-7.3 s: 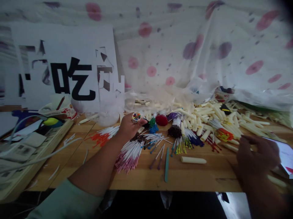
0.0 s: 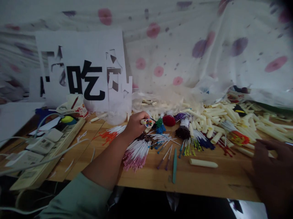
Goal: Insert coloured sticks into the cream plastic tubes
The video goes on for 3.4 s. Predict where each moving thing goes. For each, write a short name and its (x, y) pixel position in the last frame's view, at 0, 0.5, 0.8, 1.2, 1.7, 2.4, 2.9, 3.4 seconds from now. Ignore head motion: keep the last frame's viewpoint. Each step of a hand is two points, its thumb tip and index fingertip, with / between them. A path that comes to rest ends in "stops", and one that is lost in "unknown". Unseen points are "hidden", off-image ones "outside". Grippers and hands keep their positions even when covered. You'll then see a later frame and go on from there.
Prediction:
cream plastic tube with coloured sticks: (148, 123) (154, 129) (152, 130) (156, 130) (156, 133) (156, 132) (157, 135) (153, 133)
left hand: (153, 121)/(147, 123) (155, 126)/(149, 130) (156, 126)/(148, 130) (159, 129)/(154, 131) (159, 128)/(151, 133) (162, 130)/(153, 133) (159, 129)/(153, 133) (158, 127)/(150, 132)

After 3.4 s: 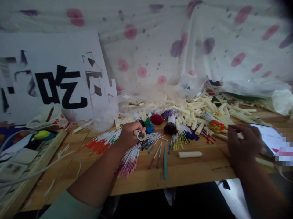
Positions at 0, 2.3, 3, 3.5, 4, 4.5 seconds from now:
cream plastic tube with coloured sticks: (141, 135) (132, 123) (132, 124) (130, 118) (133, 117) (136, 119)
left hand: (145, 128)/(138, 135) (137, 121)/(132, 126) (136, 120)/(131, 125) (131, 120)/(133, 119) (132, 123)/(136, 118) (136, 126)/(139, 121)

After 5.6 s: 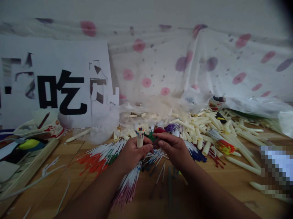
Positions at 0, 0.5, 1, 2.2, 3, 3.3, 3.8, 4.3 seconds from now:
cream plastic tube with coloured sticks: (140, 137) (150, 149) (155, 151) (153, 143) (139, 127) (124, 123) (119, 120) (151, 141)
white stick with dark tip: hidden (186, 146) (171, 158) hidden hidden hidden hidden hidden
left hand: (152, 145)/(151, 147) (156, 151)/(155, 144) (158, 152)/(160, 149) (152, 146)/(150, 140) (139, 131)/(141, 136) (134, 128)/(130, 131) (128, 124)/(124, 127) (155, 146)/(151, 148)
right hand: (158, 143)/(153, 136) (217, 147)/(217, 142) (190, 179)/(187, 165) (165, 146)/(162, 146) (216, 159)/(210, 158) (178, 152)/(173, 151) (166, 146)/(166, 147) (159, 147)/(158, 147)

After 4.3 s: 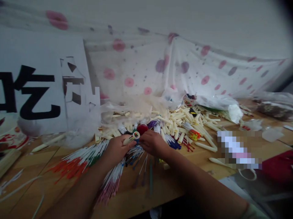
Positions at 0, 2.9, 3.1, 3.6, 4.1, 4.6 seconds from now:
cream plastic tube with coloured sticks: (132, 137) (119, 135) (118, 133) (116, 132) (115, 130) (123, 133)
narrow cream plastic tube: hidden (165, 126) (136, 136) (143, 134) (148, 132) (144, 142)
left hand: (136, 142)/(133, 144) (136, 136)/(135, 141) (137, 137)/(135, 141) (135, 135)/(133, 136) (133, 136)/(130, 137) (136, 139)/(132, 142)
right hand: (141, 143)/(140, 142) (164, 126)/(158, 125) (135, 139)/(130, 135) (135, 138)/(132, 136) (139, 136)/(140, 132) (136, 142)/(130, 139)

